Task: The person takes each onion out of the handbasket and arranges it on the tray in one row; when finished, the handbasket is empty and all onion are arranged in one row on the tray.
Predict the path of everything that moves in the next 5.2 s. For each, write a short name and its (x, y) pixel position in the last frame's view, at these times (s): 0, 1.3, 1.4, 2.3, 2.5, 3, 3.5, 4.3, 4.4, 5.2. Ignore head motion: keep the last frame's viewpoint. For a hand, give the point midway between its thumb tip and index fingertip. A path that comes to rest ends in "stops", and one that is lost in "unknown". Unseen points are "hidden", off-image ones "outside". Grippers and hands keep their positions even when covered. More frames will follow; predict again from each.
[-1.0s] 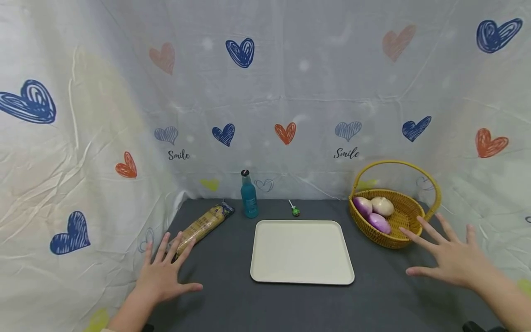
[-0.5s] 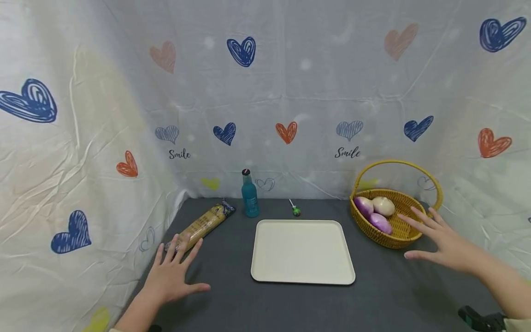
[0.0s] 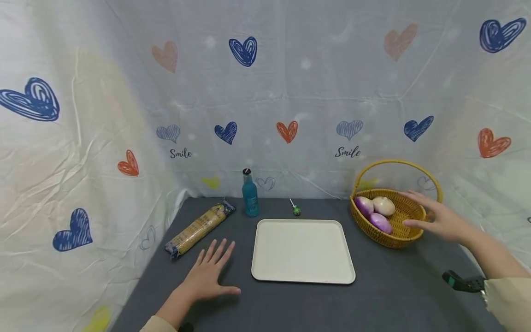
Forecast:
pale cream-topped onion: (384, 206) (384, 206) (384, 206) (383, 206) (384, 206) (383, 204) (383, 193) (376, 195) (375, 195) (349, 204)
left hand: (233, 264) (258, 261) stops
right hand: (402, 208) (379, 199) (380, 198) (379, 203) (378, 205) (379, 201) (378, 194) (375, 196) (374, 197) (349, 208)

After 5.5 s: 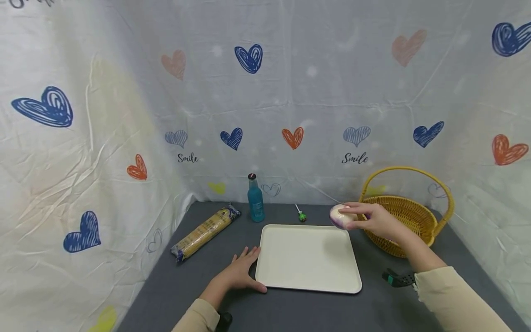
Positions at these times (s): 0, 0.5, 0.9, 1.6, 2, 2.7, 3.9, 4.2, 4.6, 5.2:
pale cream-topped onion: (343, 216) (331, 221) (320, 226) (303, 230) (293, 233) (280, 240) (273, 246) stops
right hand: (342, 220) (330, 225) (320, 230) (302, 234) (291, 235) (278, 241) (270, 241) (269, 242) stops

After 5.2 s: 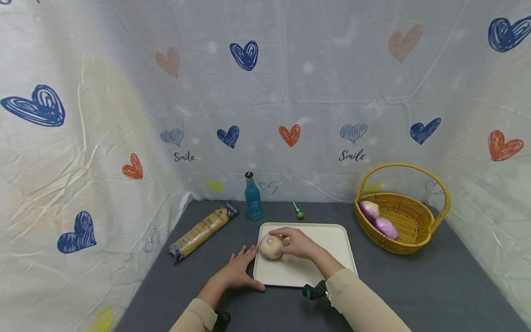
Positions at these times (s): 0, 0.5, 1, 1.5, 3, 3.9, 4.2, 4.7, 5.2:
purple onion: (386, 228) (386, 228) (386, 228) (386, 228) (386, 228) (386, 229) (387, 227) (381, 217) (362, 217)
right hand: (270, 243) (271, 242) (278, 233) (300, 221) (379, 209) (380, 226) (381, 223) (377, 212) (359, 213)

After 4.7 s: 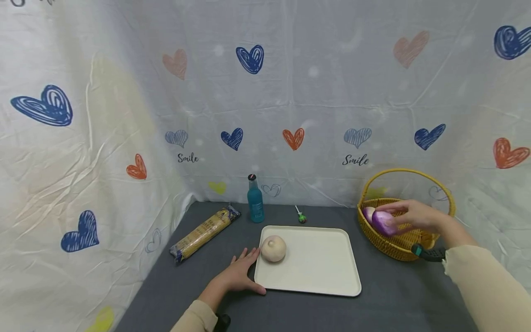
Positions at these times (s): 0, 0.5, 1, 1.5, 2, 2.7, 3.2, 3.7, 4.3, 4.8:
purple onion: (384, 222) (365, 222) (349, 228) (334, 236) (319, 242) (307, 249) stops
right hand: (380, 217) (362, 218) (346, 225) (330, 234) (316, 239) (301, 244) (298, 241) (300, 247) (300, 249) (306, 244)

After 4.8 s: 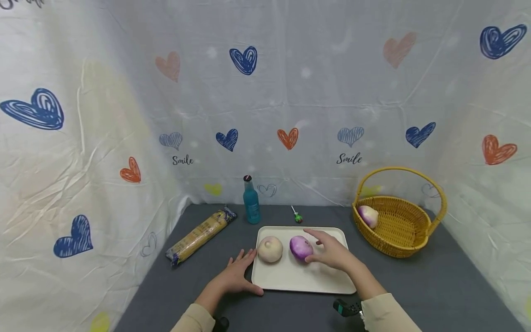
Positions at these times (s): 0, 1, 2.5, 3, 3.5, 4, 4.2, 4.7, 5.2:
purple and white onion: (368, 217) (368, 217) (368, 217) (368, 215) (370, 215) (375, 207) (373, 208) (362, 214) (352, 220)
right hand: (303, 244) (340, 223) (374, 205) (368, 208) (367, 210) (371, 203) (370, 203) (361, 211) (350, 218)

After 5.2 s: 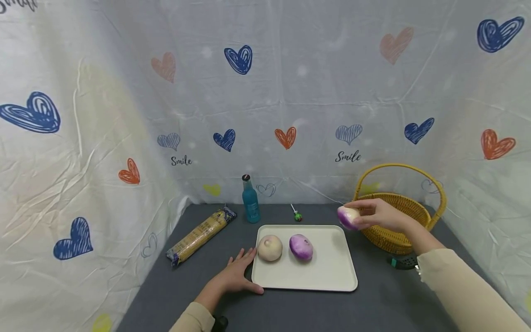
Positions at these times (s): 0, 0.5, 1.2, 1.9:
purple and white onion: (349, 218) (343, 223) (334, 236) (333, 247)
right hand: (349, 215) (342, 221) (331, 235) (328, 247)

